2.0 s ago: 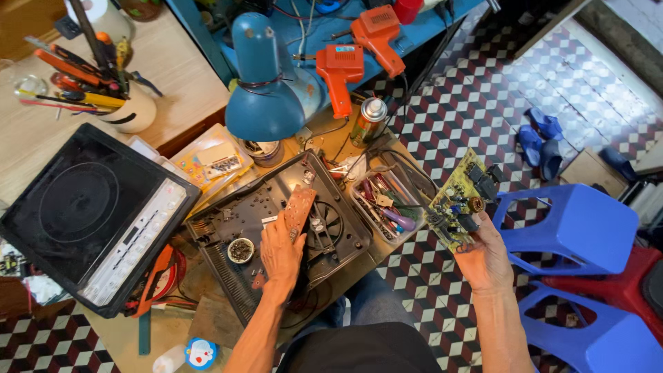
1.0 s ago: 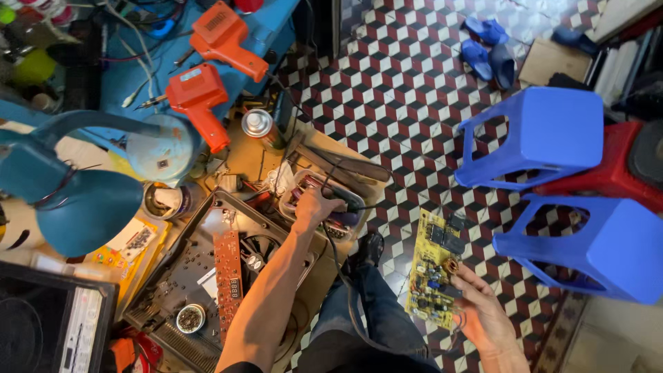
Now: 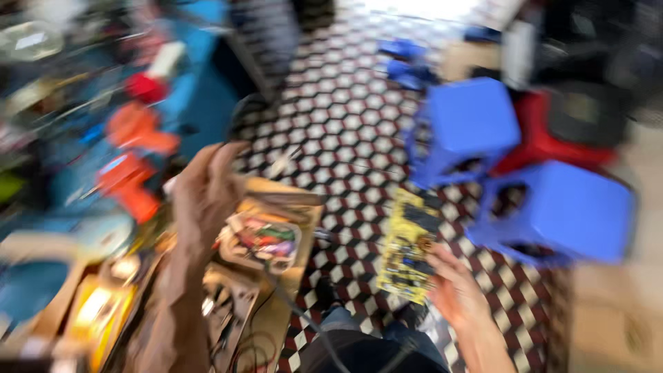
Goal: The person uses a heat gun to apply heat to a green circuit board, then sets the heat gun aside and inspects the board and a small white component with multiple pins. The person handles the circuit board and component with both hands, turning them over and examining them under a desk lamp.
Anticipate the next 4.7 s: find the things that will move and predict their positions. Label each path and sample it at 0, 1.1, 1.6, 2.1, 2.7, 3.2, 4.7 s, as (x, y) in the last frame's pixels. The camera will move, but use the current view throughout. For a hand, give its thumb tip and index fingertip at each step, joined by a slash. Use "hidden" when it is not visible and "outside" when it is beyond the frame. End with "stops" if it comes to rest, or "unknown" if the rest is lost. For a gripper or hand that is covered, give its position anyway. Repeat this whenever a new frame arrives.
yellow-green circuit board: (408, 247) outside outside outside outside stops
black power cord: (271, 278) hidden outside outside outside stops
left hand: (225, 166)/(236, 158) outside outside outside outside outside outside
right hand: (428, 262)/(424, 250) outside outside outside outside/(46, 362) (103, 364)/(110, 357) (49, 363)/(67, 365)

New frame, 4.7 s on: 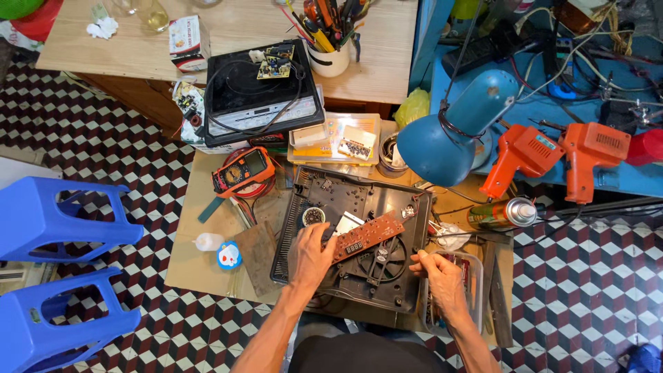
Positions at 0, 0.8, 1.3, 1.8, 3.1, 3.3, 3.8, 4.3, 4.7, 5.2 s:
long brown display circuit board: (363, 237) (369, 229) (368, 235) (329, 262) stops
small white hinged parts case: (356, 144) (356, 144) (361, 141) (403, 190) (419, 203) (418, 204) (418, 201) stops
left hand: (334, 238)/(326, 223) (375, 168)/(345, 140) (373, 167)/(344, 137) (410, 217)/(392, 185) (420, 235)/(404, 213) (406, 225)/(403, 215) (403, 224)/(404, 215) (403, 225)/(401, 211) (405, 226)/(400, 204) (404, 230)/(391, 197)
right hand: (422, 254)/(414, 258) (409, 224)/(404, 223) (412, 226)/(406, 225) (420, 215)/(411, 211) (430, 223)/(418, 217) (428, 223)/(418, 217) (426, 220)/(415, 213) stops

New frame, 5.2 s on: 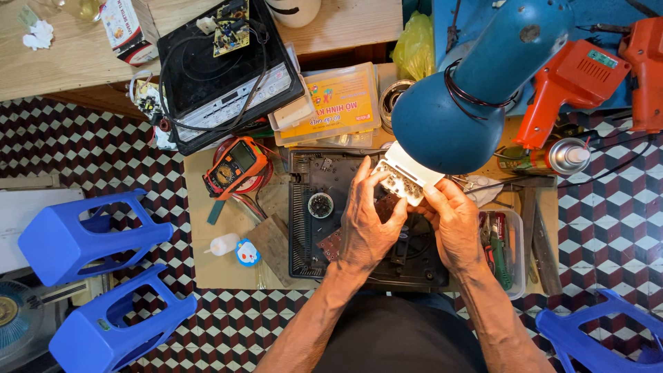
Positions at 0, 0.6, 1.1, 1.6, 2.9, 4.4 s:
left hand: (405, 203)/(382, 169) (400, 198)/(387, 180) (385, 188)/(385, 180) (393, 184)/(386, 180) (371, 170)/(380, 168) (391, 188)/(380, 159)

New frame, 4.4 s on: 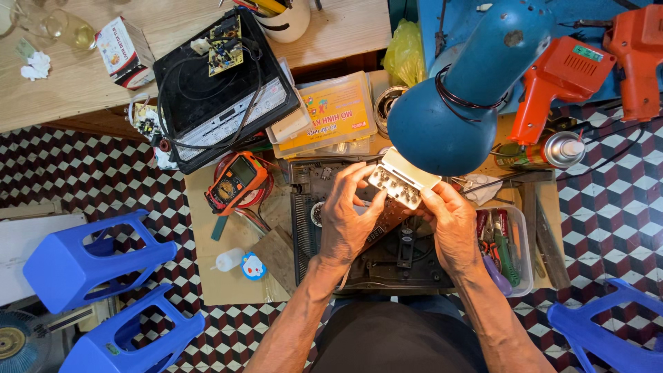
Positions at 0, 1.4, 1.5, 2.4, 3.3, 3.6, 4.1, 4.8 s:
small white hinged parts case: (403, 178) (408, 182) (409, 182) (397, 176) (389, 171) (386, 171) stops
left hand: (384, 194)/(372, 166) (396, 192)/(391, 174) (396, 194)/(393, 177) (387, 173)/(377, 155) (379, 172)/(372, 158) (378, 171)/(371, 157) (381, 173)/(371, 158) (376, 181)/(352, 155)
right hand: (427, 189)/(413, 180) (437, 188)/(423, 180) (437, 187)/(424, 178) (428, 183)/(416, 176) (416, 178)/(404, 175) stops

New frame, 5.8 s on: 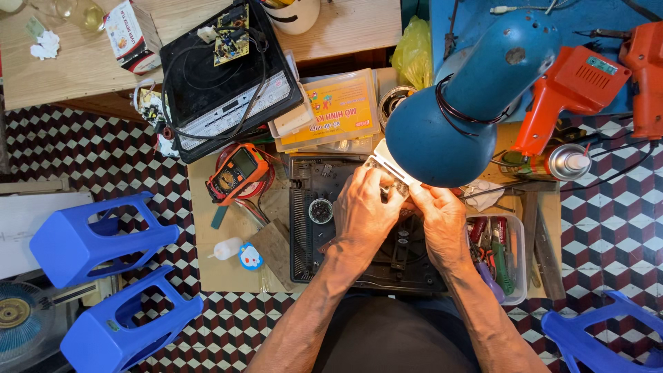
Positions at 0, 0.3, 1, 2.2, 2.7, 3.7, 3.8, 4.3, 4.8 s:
left hand: (401, 187)/(386, 186) (401, 188)/(386, 185) (383, 184)/(378, 179) (381, 179)/(374, 176) (385, 207)/(392, 186) (388, 215)/(394, 189) (388, 215)/(393, 187) (386, 209)/(382, 181) (390, 210)/(379, 186)

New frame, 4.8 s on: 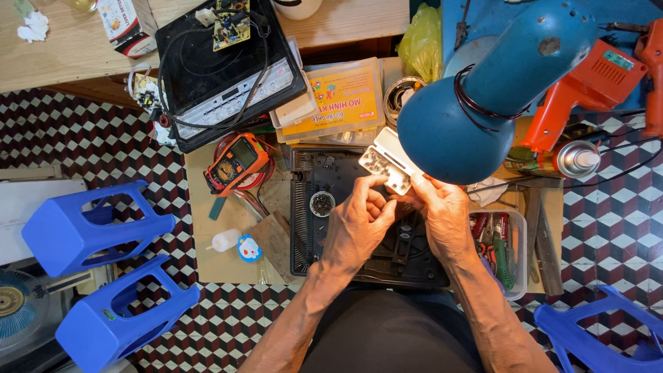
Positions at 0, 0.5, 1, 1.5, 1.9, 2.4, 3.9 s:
left hand: (395, 205)/(384, 180) (394, 209)/(386, 182) (396, 210)/(397, 181) (388, 201)/(385, 179) (388, 197)/(386, 179) (395, 190)/(394, 177) (385, 187)/(383, 177)

